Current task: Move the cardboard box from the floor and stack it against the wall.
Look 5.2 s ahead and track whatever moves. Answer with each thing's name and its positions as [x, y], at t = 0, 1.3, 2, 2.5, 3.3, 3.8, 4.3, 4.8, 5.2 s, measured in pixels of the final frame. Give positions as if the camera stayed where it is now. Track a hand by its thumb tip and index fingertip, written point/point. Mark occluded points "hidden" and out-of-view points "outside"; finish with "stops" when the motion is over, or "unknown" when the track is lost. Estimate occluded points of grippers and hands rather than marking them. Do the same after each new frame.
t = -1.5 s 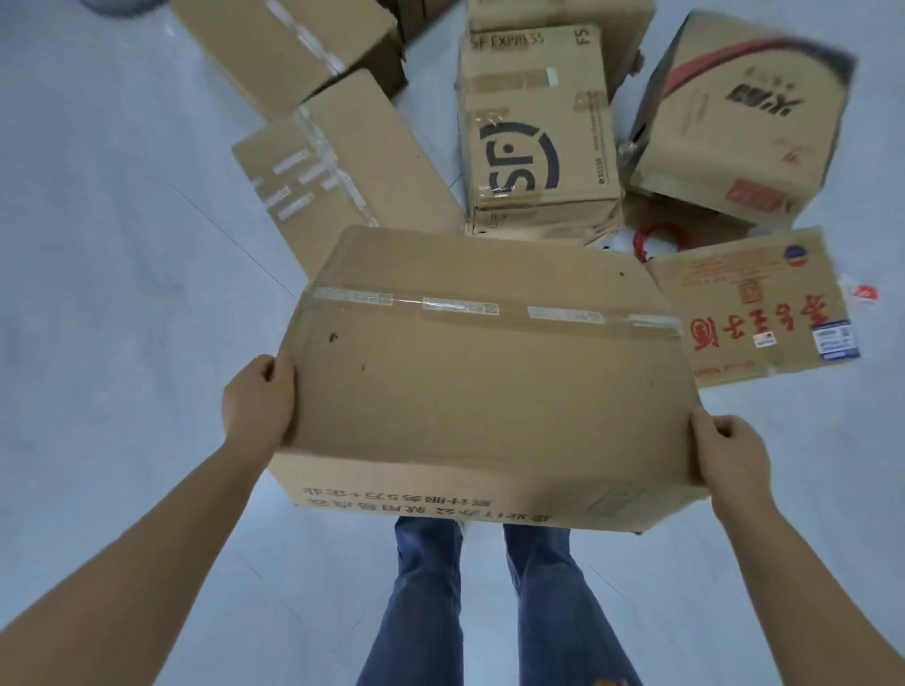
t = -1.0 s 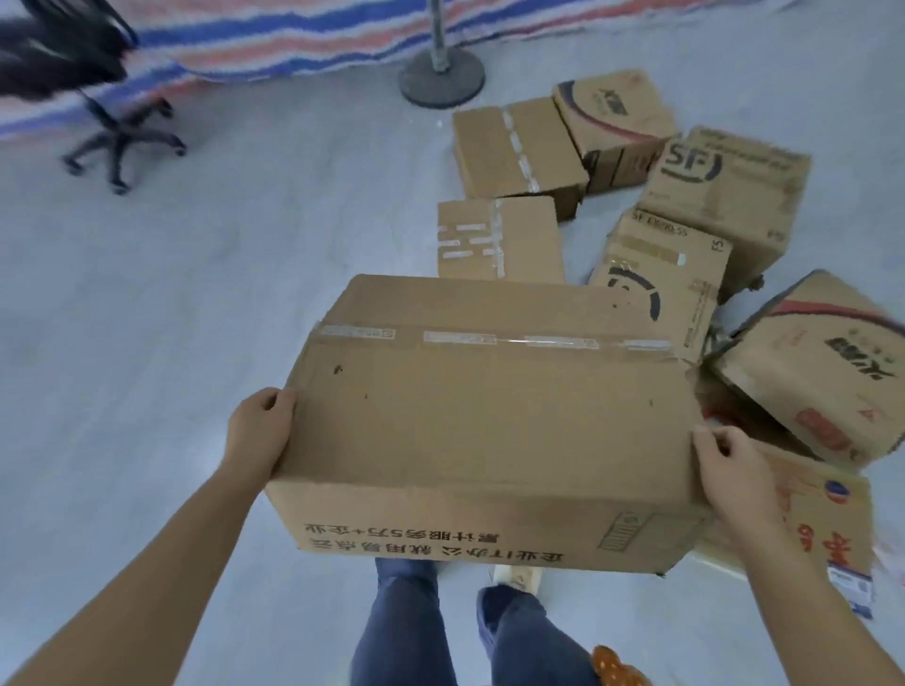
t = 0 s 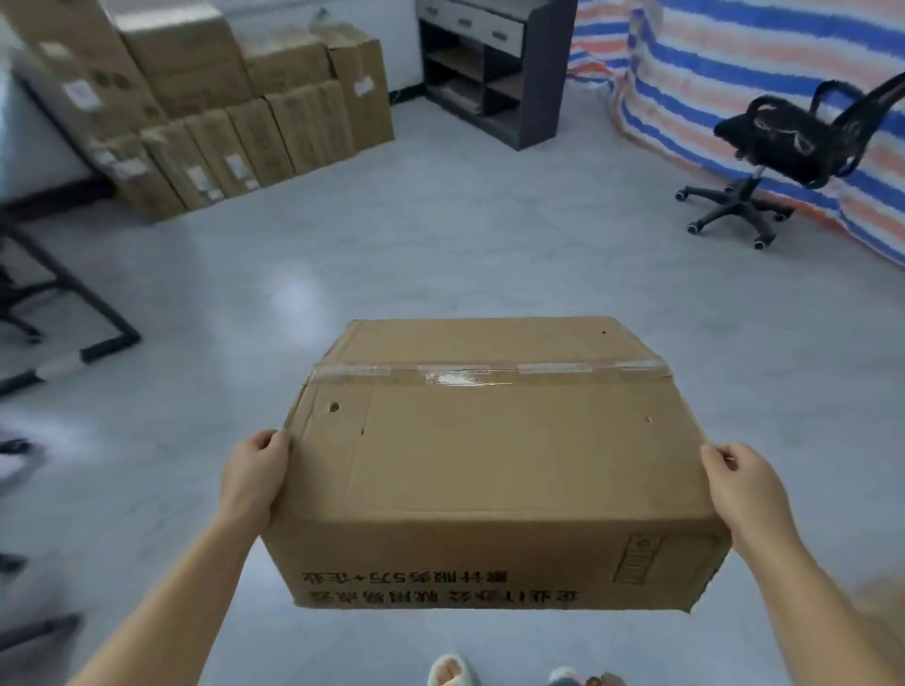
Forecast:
brown cardboard box with one tape seam and small holes: [495, 460] [333, 172] [287, 94] [296, 59] [298, 9] outside outside outside outside
left hand: [283, 435]/[301, 449] [207, 184]/[219, 197] [186, 95]/[197, 104] [214, 62]/[222, 67] [233, 9]/[239, 13] outside outside [212, 8]/[214, 16] [213, 3]/[213, 10]
right hand: [707, 446]/[699, 458] [415, 126]/[422, 136] [351, 61]/[357, 70] [350, 31]/[355, 38] outside outside outside outside outside

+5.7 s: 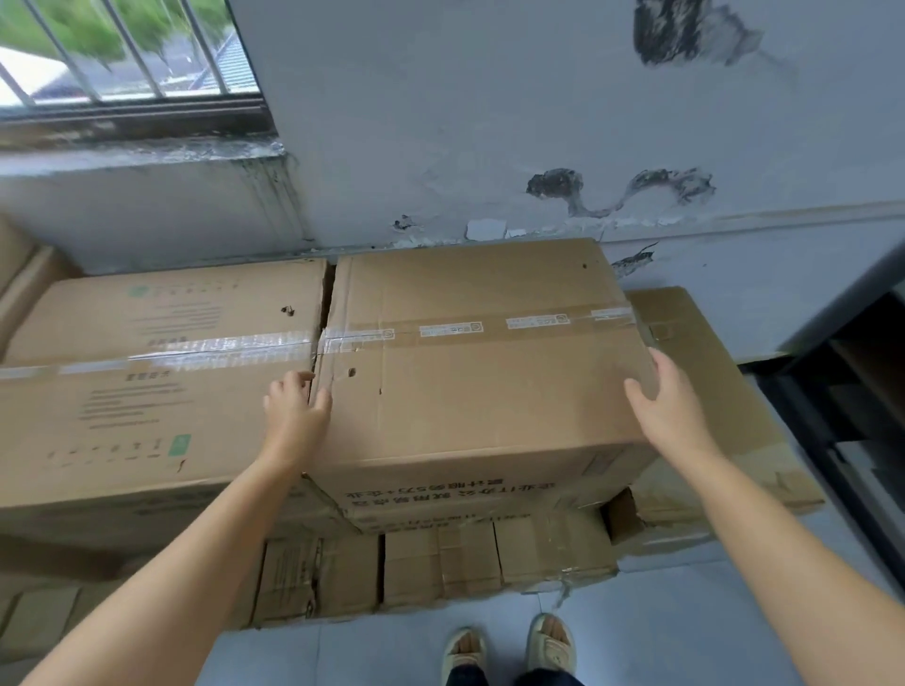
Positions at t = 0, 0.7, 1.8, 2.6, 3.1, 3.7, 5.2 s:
left hand: [321, 386]/[311, 374] [466, 627]/[492, 621] unknown
right hand: [626, 377]/[649, 342] outside unknown

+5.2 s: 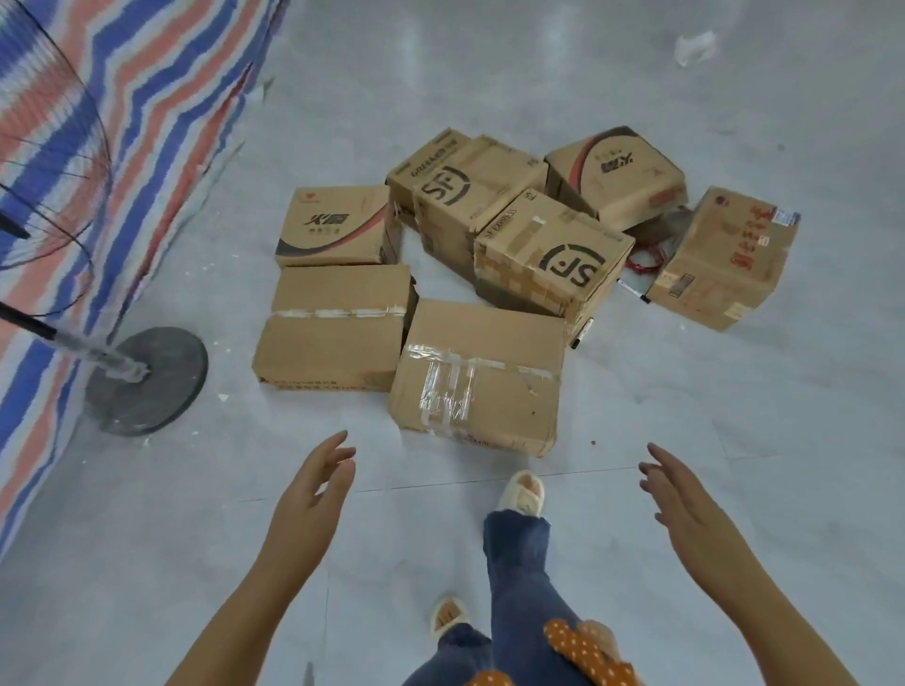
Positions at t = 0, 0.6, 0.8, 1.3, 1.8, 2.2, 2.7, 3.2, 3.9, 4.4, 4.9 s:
brown cardboard box with several crossing tape strips: [481, 375] [481, 375] [481, 375] [484, 368] [490, 373] [470, 330] [393, 276] [388, 412] outside hidden hidden
left hand: [349, 457]/[350, 428] [413, 349]/[409, 349] [409, 372]/[401, 372] [399, 384]/[392, 400] [393, 357]/[397, 355] [347, 320]/[353, 307] [242, 355]/[234, 333] outside unknown
right hand: [653, 469]/[642, 439] [570, 382]/[571, 390] [556, 405]/[564, 413] [553, 411]/[564, 415] [577, 379]/[574, 373] [579, 321]/[568, 307] [533, 213]/[514, 194] [458, 235]/[425, 222] outside unknown

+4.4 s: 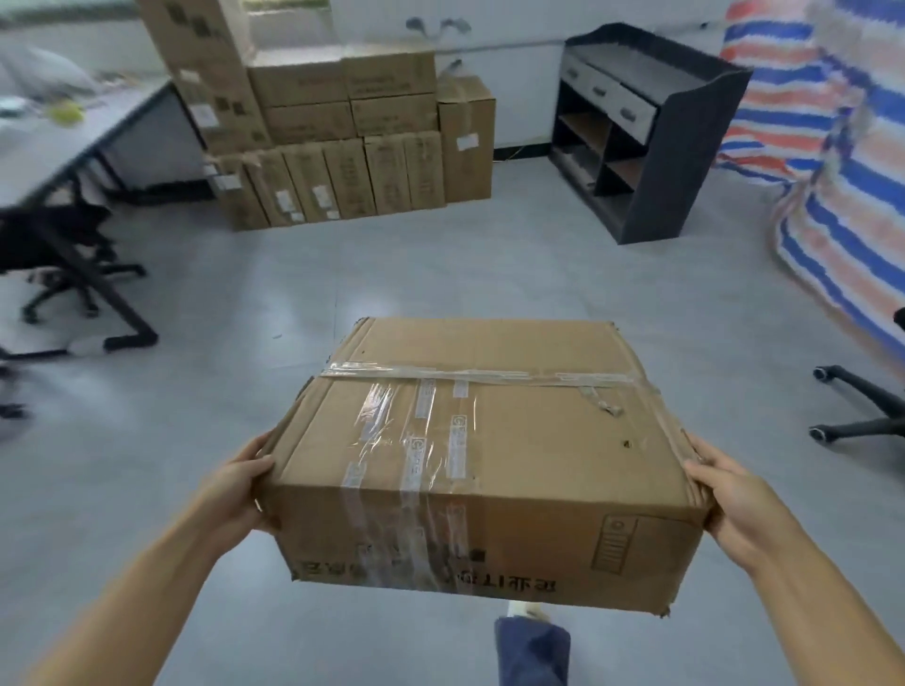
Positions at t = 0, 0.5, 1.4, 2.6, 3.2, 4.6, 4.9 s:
brown cardboard box with several crossing tape strips: [484, 460] [456, 328] [380, 209] [317, 52] outside [296, 49] [293, 44]
left hand: [273, 460]/[290, 425] [298, 368]/[304, 347] [272, 202]/[277, 200] [232, 27]/[234, 24] outside [229, 16]/[224, 20] [236, 12]/[229, 13]
right hand: [682, 466]/[663, 437] [578, 283]/[563, 269] [451, 161]/[444, 159] [361, 11]/[355, 1] outside [331, 9]/[333, 15] [324, 2]/[331, 6]

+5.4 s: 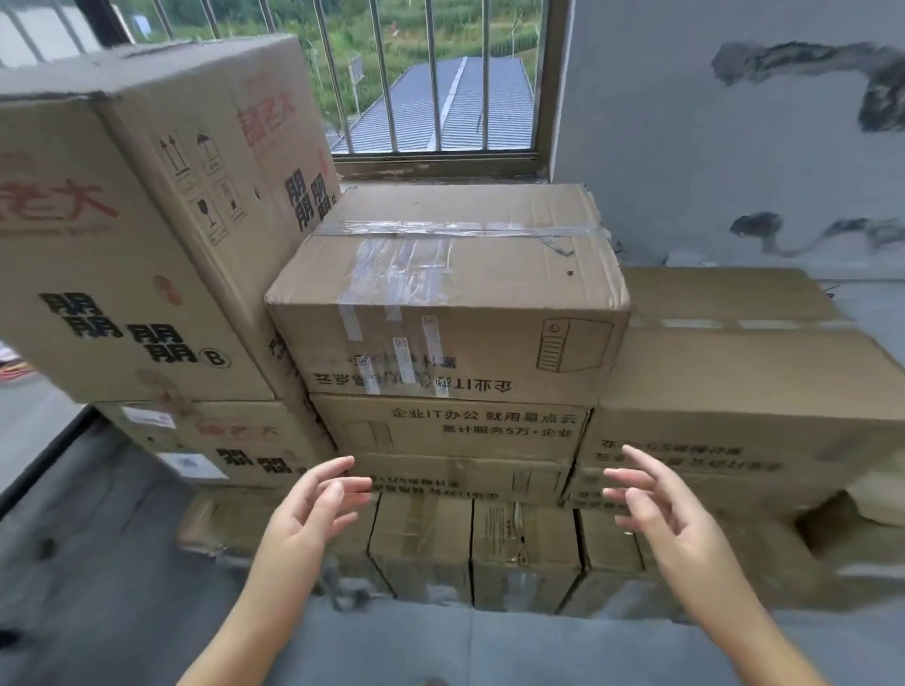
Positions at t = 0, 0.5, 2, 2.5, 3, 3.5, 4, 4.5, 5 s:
left hand: [335, 482]/[357, 462] [371, 610]/[399, 614] unknown
right hand: [627, 491]/[618, 447] outside unknown

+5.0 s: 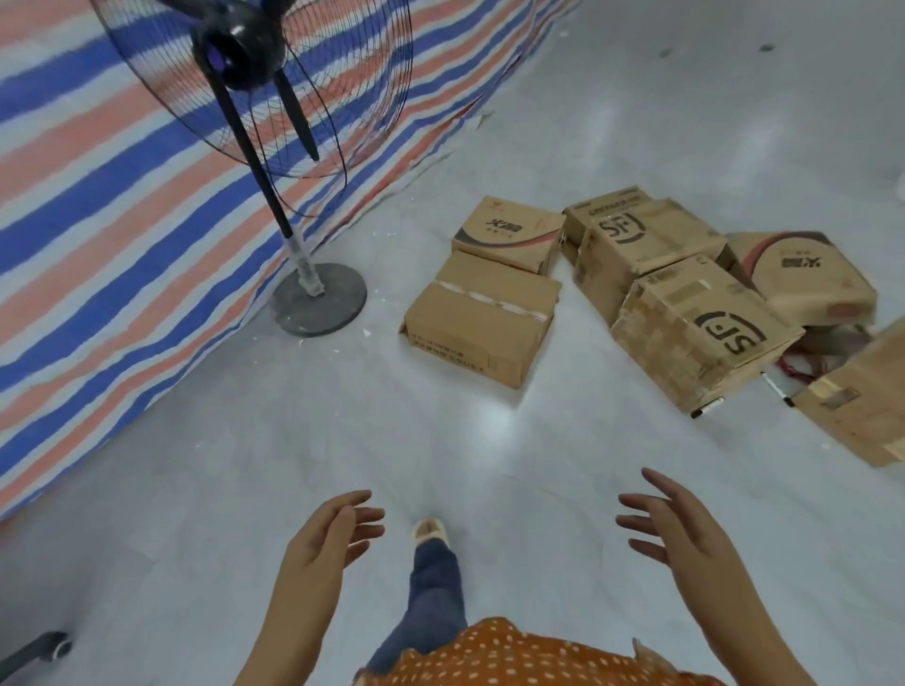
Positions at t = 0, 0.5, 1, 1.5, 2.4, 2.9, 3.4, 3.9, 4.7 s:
brown cardboard box with white tape seam and torn corner: [481, 318] [481, 318] [481, 318] [481, 318] [488, 294] [479, 213] [445, 205] [412, 271] outside
left hand: [344, 507]/[373, 499] [354, 252]/[376, 258] [412, 191]/[425, 191] [428, 271]/[431, 275] [420, 263]/[418, 265] [387, 186]/[385, 189] [339, 205]/[345, 216] [343, 350]/[352, 352] outside
right hand: [652, 495]/[637, 468] [574, 280]/[573, 276] [573, 211]/[570, 213] [533, 317]/[535, 325] [560, 293]/[558, 294] [568, 200]/[563, 214] [543, 155]/[545, 165] [473, 160]/[483, 176] [289, 597]/[340, 565]

